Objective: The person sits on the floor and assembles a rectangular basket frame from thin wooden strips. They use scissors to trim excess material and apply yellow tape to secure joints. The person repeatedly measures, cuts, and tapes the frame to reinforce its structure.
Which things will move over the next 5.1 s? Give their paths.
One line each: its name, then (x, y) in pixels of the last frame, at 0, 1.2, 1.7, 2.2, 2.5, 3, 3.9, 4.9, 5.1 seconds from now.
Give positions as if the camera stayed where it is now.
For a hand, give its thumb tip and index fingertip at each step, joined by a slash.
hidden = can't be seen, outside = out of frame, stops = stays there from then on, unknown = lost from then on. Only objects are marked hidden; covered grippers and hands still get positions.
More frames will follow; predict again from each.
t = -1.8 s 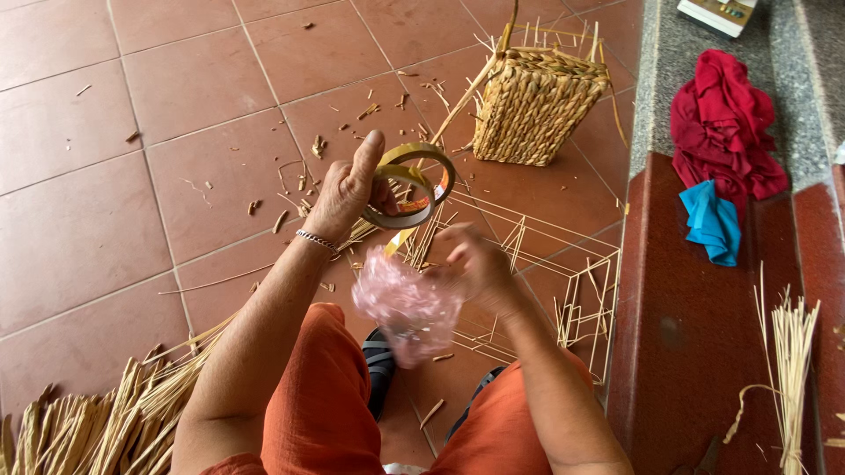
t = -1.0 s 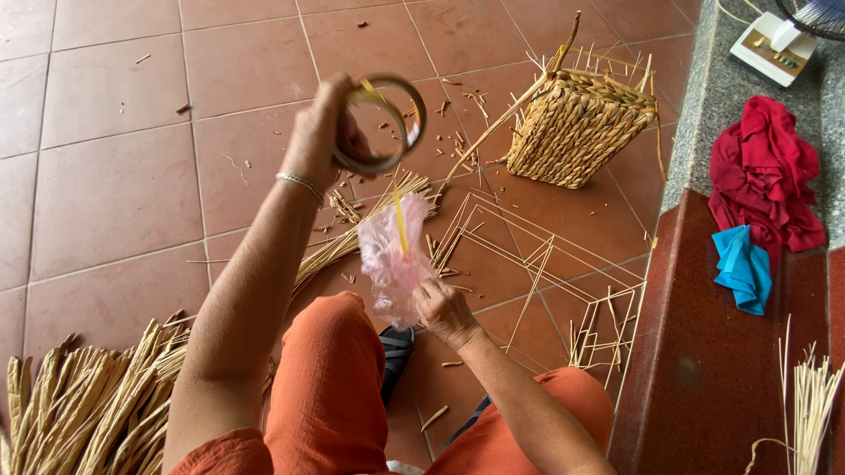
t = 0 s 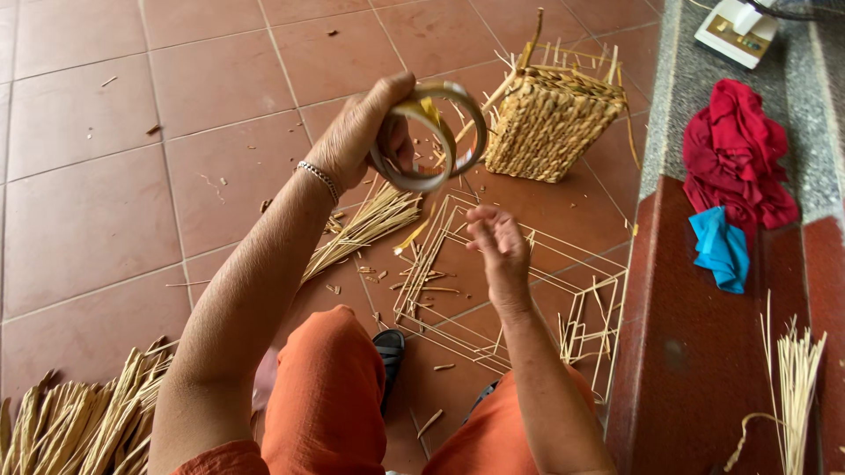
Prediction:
large yellow tape roll: (444, 129) (551, 224) (563, 224) (564, 261) (607, 307) (733, 349) (704, 388) (700, 394) (700, 394)
small yellow tape roll with white core: (412, 148) (679, 339) (694, 396) stops
left hand: (399, 74)/(398, 132) (526, 188)/(517, 230) (546, 236)/(544, 237) (534, 261)/(542, 257) (570, 289)/(576, 294) (543, 283)/(546, 275) (486, 321)/(489, 321) (487, 351)/(493, 347) (533, 389)/(545, 369)
right hand: (476, 222)/(476, 212) (706, 357)/(712, 357) (693, 382)/(692, 388) (601, 314)/(619, 291) (608, 311)/(634, 277) (740, 365)/(745, 362) (703, 399)/(702, 404) outside outside

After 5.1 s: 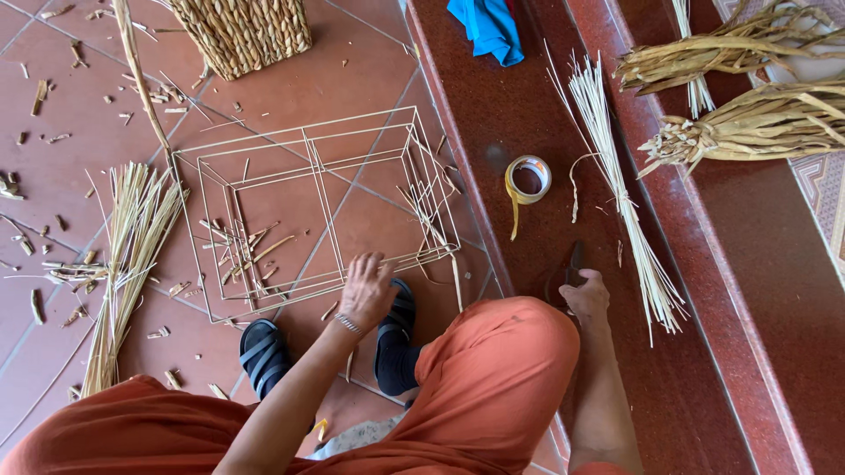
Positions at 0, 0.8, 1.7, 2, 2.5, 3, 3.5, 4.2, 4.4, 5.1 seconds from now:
black metal scissors: (572, 274) (457, 255) (343, 242) (341, 232) (343, 230) (428, 229) (400, 184) (402, 173) (393, 186) (350, 228)
rectangular basket frame: (319, 211) (269, 231) (245, 254) (248, 248) (247, 251) (230, 253) (272, 212) (272, 212) (274, 204) (316, 201)
rectangular basket frame: (325, 218) (274, 237) (252, 258) (254, 252) (254, 254) (238, 255) (278, 214) (277, 216) (276, 209) (318, 205)
left hand: (395, 284)/(393, 260) (288, 215)/(287, 213) (257, 239)/(251, 236) (261, 233)/(252, 234) (258, 232)/(247, 233) (185, 221)/(179, 229) (60, 223)/(88, 241) (75, 192)/(109, 196) (132, 166)/(163, 180) (203, 257)/(242, 254)
right hand: (562, 285)/(585, 270) (448, 270)/(469, 208) (358, 243)/(375, 188) (346, 234)/(364, 183) (359, 227)/(378, 205) (420, 210)/(433, 206) (389, 154)/(396, 156) (399, 151)/(403, 145) (397, 153)/(396, 147) (363, 222)/(354, 200)

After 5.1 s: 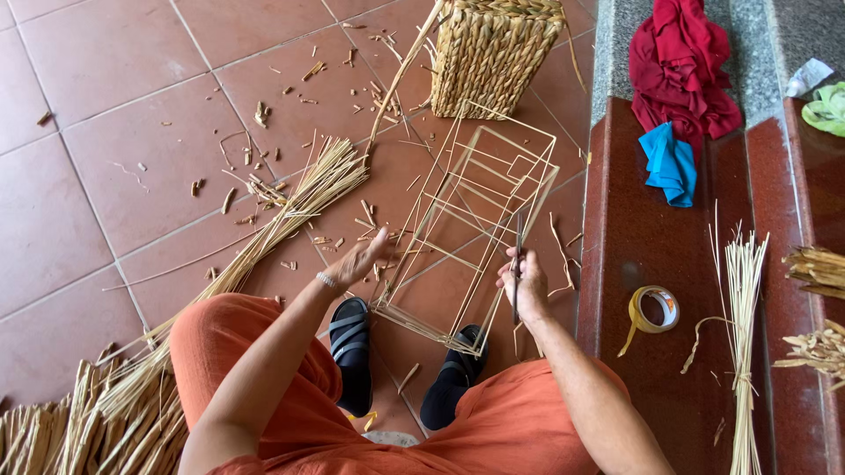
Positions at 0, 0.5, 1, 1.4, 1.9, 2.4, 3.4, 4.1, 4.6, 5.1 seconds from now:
black metal scissors: (518, 264) (524, 257) (524, 262) (563, 284) (642, 321) (631, 261) (555, 336) (390, 331) (390, 321) (392, 313)
rectangular basket frame: (469, 231) (469, 222) (471, 220) (489, 223) (486, 263) (523, 224) (483, 227) (490, 219) stops
rectangular basket frame: (469, 235) (470, 225) (472, 223) (490, 226) (483, 263) (520, 225) (484, 230) (493, 222) stops
left hand: (388, 228)/(402, 240) (379, 256)/(389, 252) (403, 276)/(401, 268) (420, 260)/(426, 259) (482, 175)/(487, 188) (420, 215)/(421, 196) (385, 259)/(387, 247) (394, 270)/(390, 260) (393, 275)/(395, 264) (393, 278)/(390, 270)
right hand: (503, 266)/(507, 246) (506, 245)/(518, 229) (514, 250)/(527, 246) (543, 268)/(552, 260) (638, 299)/(644, 272) (604, 249)/(645, 236) (564, 385)/(522, 347) (422, 298)/(375, 313) (406, 297)/(378, 301) (406, 293)/(381, 307)

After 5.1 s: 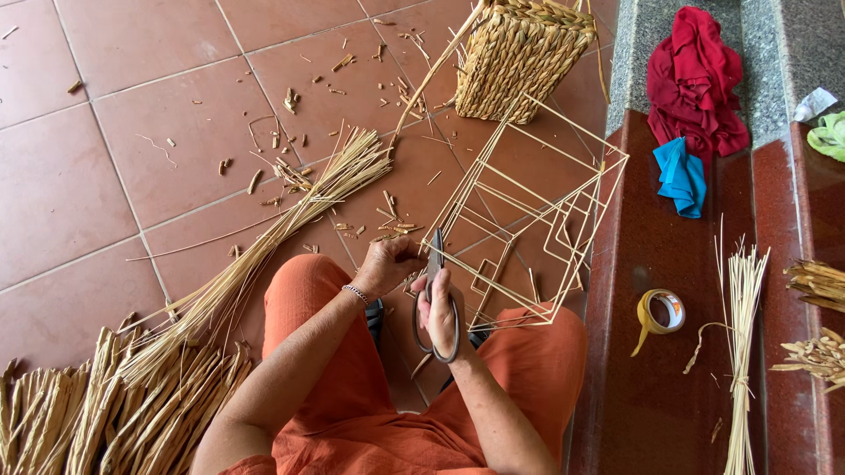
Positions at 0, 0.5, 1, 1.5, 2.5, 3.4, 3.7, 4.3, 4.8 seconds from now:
black metal scissors: (436, 290) (489, 374) (675, 402) (663, 439) (662, 450) stops
rectangular basket frame: (523, 214) (509, 213) (490, 214) (478, 213) (516, 259) (705, 163) (644, 64) (254, 57) (155, 157)
rectangular basket frame: (523, 218) (520, 215) (516, 219) (509, 219) (481, 201) (456, 190) stops
left hand: (425, 262)/(422, 255) (412, 228)/(436, 231) (434, 210)/(444, 217) (430, 204)/(441, 216) (388, 176)/(396, 186) (361, 186)/(377, 192) (375, 177)/(352, 136) (59, 183)/(94, 179) (139, 212)/(95, 210)
right hand: (443, 275)/(415, 289) (507, 381)/(452, 345) (661, 384)/(681, 391) (658, 417)/(669, 435) (638, 309)/(622, 310) (828, 268)/(763, 287) (766, 138)/(707, 166) (317, 74)/(294, 102) (215, 183)/(223, 148)

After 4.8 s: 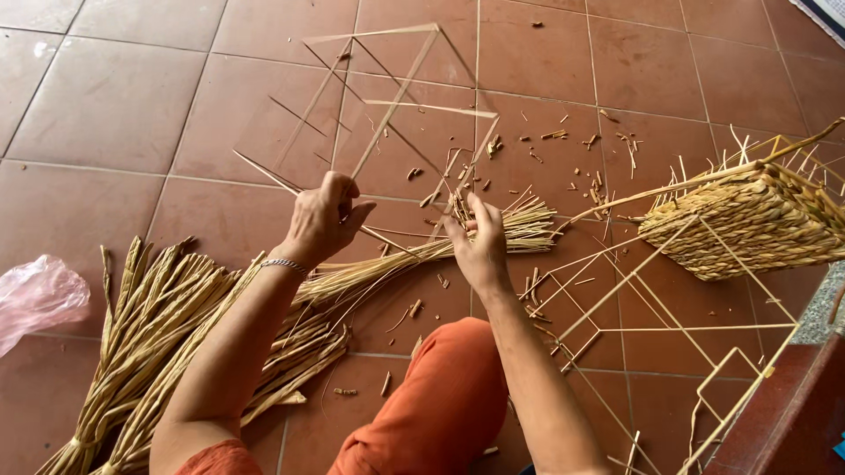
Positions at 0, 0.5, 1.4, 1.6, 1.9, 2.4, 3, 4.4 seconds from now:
rectangular basket frame: (370, 139) (294, 126) (353, 198) stops
rectangular basket frame: (667, 343) (667, 343) (653, 339) (654, 342) (670, 369) (635, 393) (675, 392) (657, 448)
left hand: (376, 205)/(353, 188) (336, 189)/(327, 184) (529, 330)/(539, 319) (567, 330)/(572, 321) (573, 277)/(577, 286) (612, 257)/(597, 269) (684, 468)/(700, 439) (604, 298)/(606, 291)
right hand: (446, 214)/(468, 189) (517, 419)/(516, 407) (706, 449)/(723, 426) (690, 439)/(698, 415) (670, 462)/(667, 453) outside outside outside

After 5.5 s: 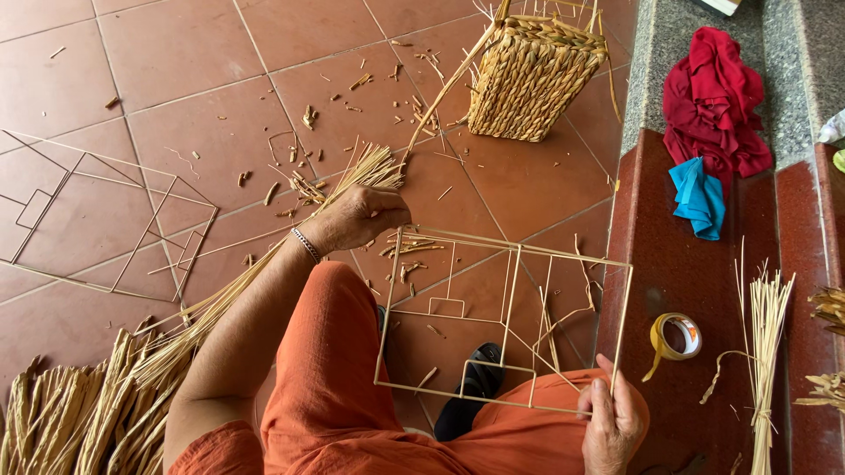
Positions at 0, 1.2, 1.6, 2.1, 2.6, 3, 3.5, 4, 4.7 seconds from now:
black metal scissors: outside outside outside (702, 473) (636, 307) (482, 283) (452, 276) (462, 281) (497, 270)
rectangular basket frame: (504, 317) (473, 282) (497, 294) (489, 290) (479, 284) (475, 282) (477, 281) stops
left hand: (405, 220)/(405, 222) (354, 226)/(354, 225) (381, 244)/(384, 234) (381, 276)/(392, 267) (406, 254)/(408, 243) (406, 248)/(400, 245) (408, 255)/(405, 247) (420, 256)/(416, 249) (355, 190)/(366, 169)
right hand: (599, 380)/(597, 358) (637, 422)/(644, 418) outside (676, 439)/(683, 454) (624, 330)/(656, 314) (476, 317)/(487, 255) (433, 306)/(452, 245) (447, 295)/(467, 246) (483, 279)/(493, 262)

